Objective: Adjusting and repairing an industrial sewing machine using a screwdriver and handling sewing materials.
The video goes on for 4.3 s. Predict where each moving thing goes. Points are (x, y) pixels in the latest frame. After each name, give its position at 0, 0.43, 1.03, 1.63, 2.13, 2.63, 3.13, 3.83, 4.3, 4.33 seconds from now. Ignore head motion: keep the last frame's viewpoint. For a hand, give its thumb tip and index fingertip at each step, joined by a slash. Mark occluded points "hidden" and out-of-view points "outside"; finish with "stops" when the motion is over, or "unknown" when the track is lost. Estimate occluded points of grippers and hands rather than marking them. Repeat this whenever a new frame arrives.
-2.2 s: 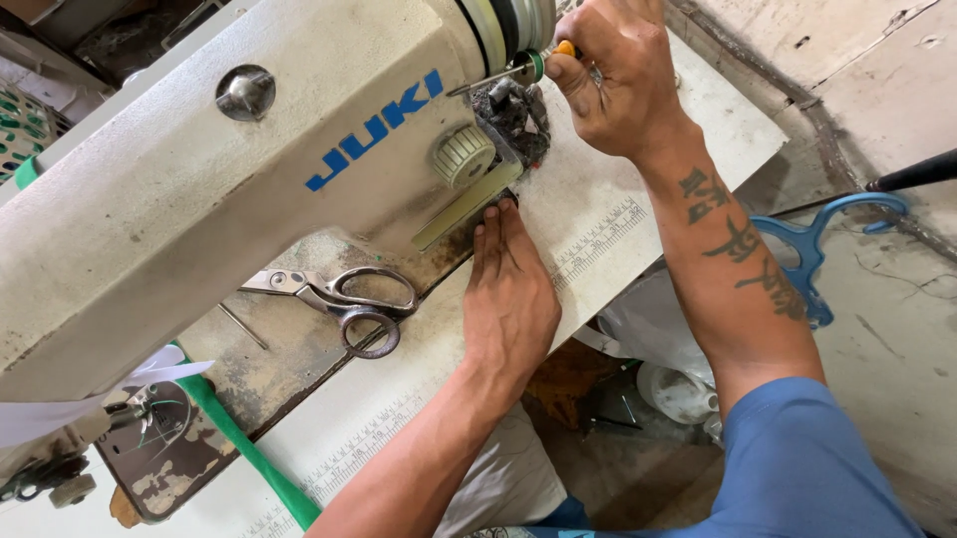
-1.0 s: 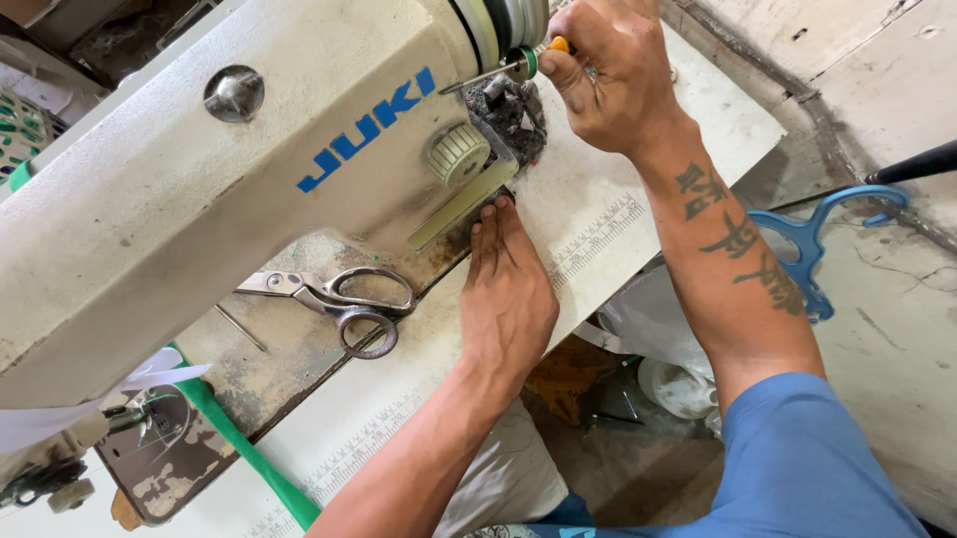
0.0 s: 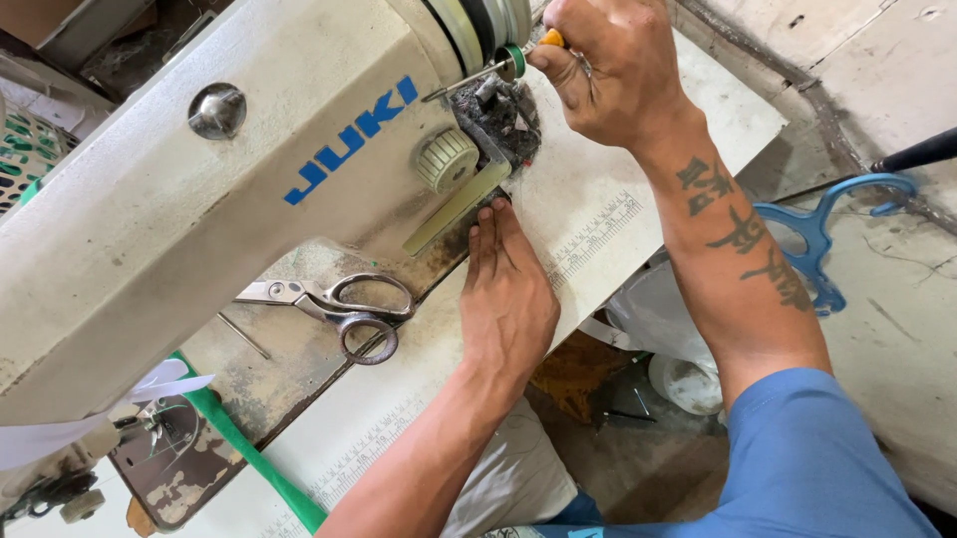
right hand: (539, 62)/(560, 42) (540, 55)/(565, 41) (543, 56)/(548, 7) (539, 54)/outside (540, 54)/(561, 30) (541, 56)/(549, 13) (543, 59)/(552, 19) stops

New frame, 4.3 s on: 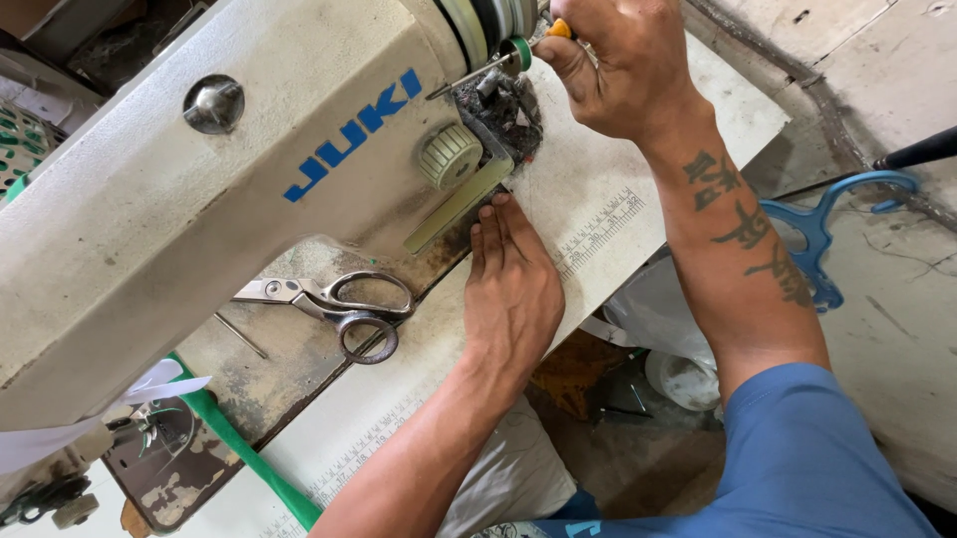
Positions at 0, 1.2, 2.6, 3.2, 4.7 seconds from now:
screwdriver with black and yellow handle: (556, 30) (556, 28) hidden hidden (782, 394)
left hand: (525, 252)/(502, 200) (519, 251)/(500, 199) (536, 268)/(532, 223) (602, 110)/(620, 86) (614, 67)/(614, 83)

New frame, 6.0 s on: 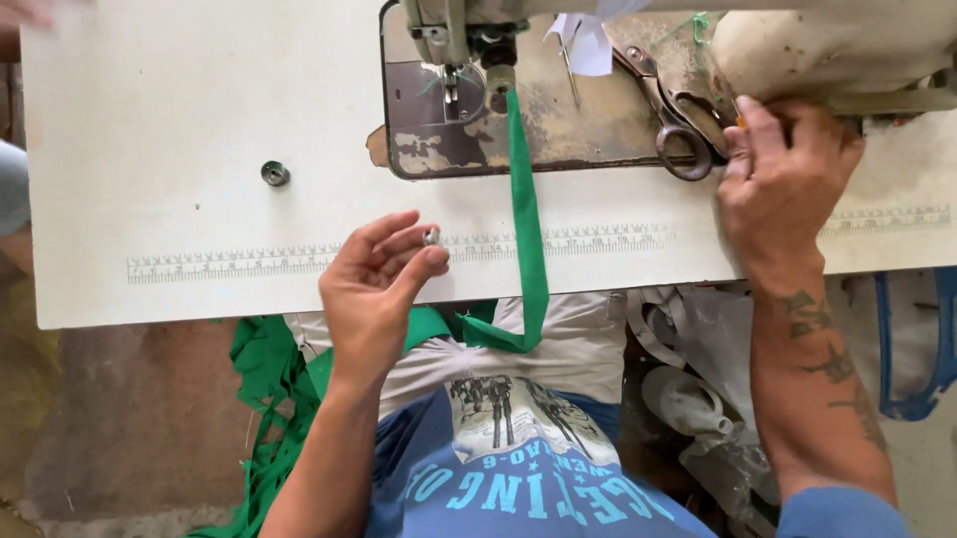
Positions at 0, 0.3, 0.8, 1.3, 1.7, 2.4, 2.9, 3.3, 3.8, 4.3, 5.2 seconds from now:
silver metal bobbin: (432, 236) (433, 218) (458, 223) (482, 242) (426, 265) (507, 280) (520, 286) (507, 283) (505, 287) (483, 281) (408, 247)
left hand: (439, 253)/(417, 220) (439, 233)/(426, 212) (461, 241)/(451, 218) (485, 255)/(477, 232) (437, 284)/(420, 250) (504, 291)/(494, 258) (520, 300)/(514, 274) (506, 302)/(503, 276) (504, 300)/(499, 277) (488, 298)/(481, 273) (415, 258)/(403, 235)
right hand: (741, 122)/(751, 93) (554, 155)/(571, 92) (530, 248)/(507, 234) (663, 23)/(624, 41) (508, 226)/(505, 221) (519, 342)/(501, 344) (543, 304)/(551, 319) (542, 315)/(534, 324) (533, 316)/(541, 327) (512, 325)/(514, 324) (544, 304)/(516, 290)

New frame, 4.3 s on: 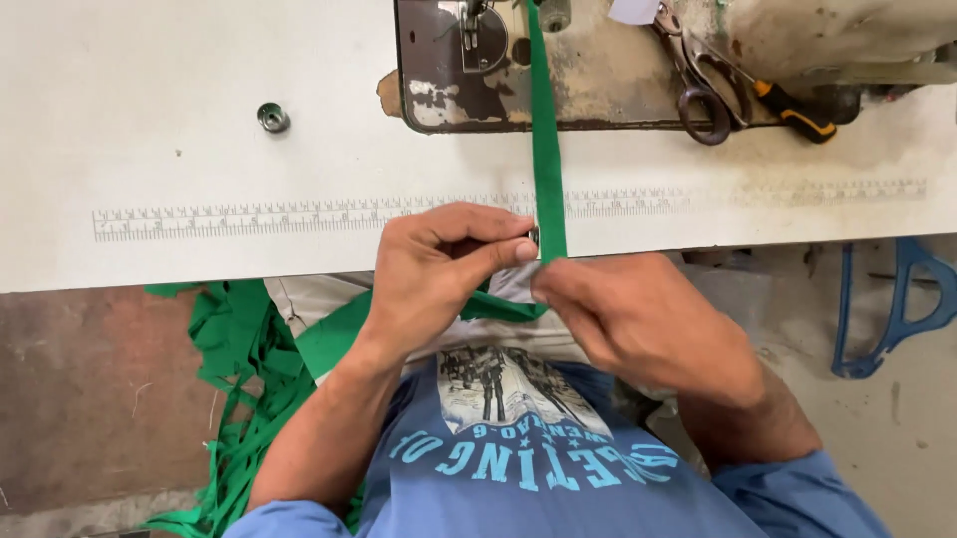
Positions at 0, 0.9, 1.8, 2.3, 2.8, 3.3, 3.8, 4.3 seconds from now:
screwdriver with black and yellow handle: (763, 88) (763, 88) (763, 88) (763, 88) (763, 88) (848, 173) (822, 230) (799, 233)
silver metal bobbin: (532, 236) (451, 198) (415, 250) (526, 249) (613, 247) (717, 123) (777, 135) (796, 156)
left hand: (537, 254)/(529, 227) (457, 210)/(447, 184) (428, 228)/(449, 226) unknown
right hand: (558, 283)/(556, 283) (581, 263)/(551, 249) (817, 185)/(807, 196) unknown

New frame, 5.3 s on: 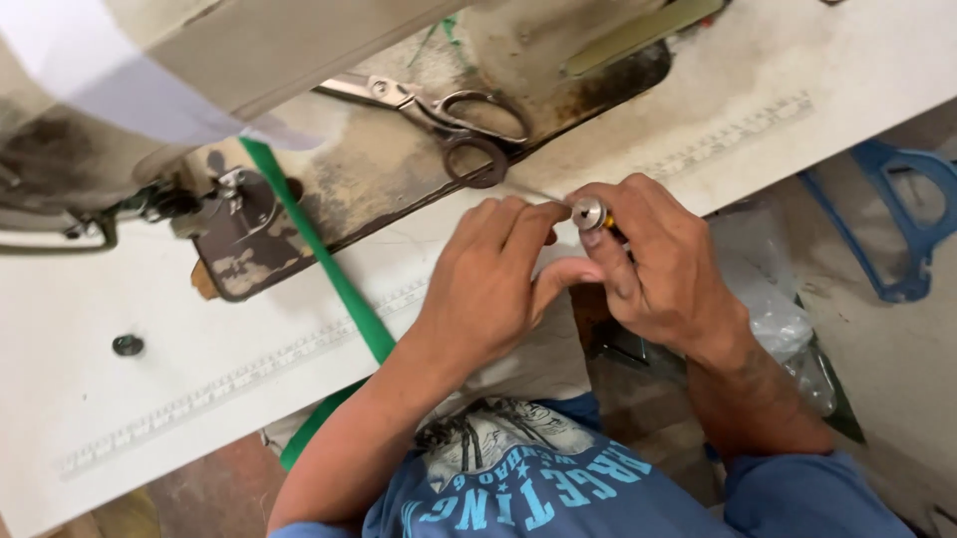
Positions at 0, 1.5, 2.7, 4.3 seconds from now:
screwdriver with black and yellow handle: (601, 218) outside outside hidden
silver metal bobbin: (588, 214) outside outside hidden
left hand: (597, 277)/(564, 218) (664, 109)/(683, 90) (673, 93)/(672, 108) (676, 88)/(669, 107)
right hand: (593, 229)/(576, 206) outside outside unknown

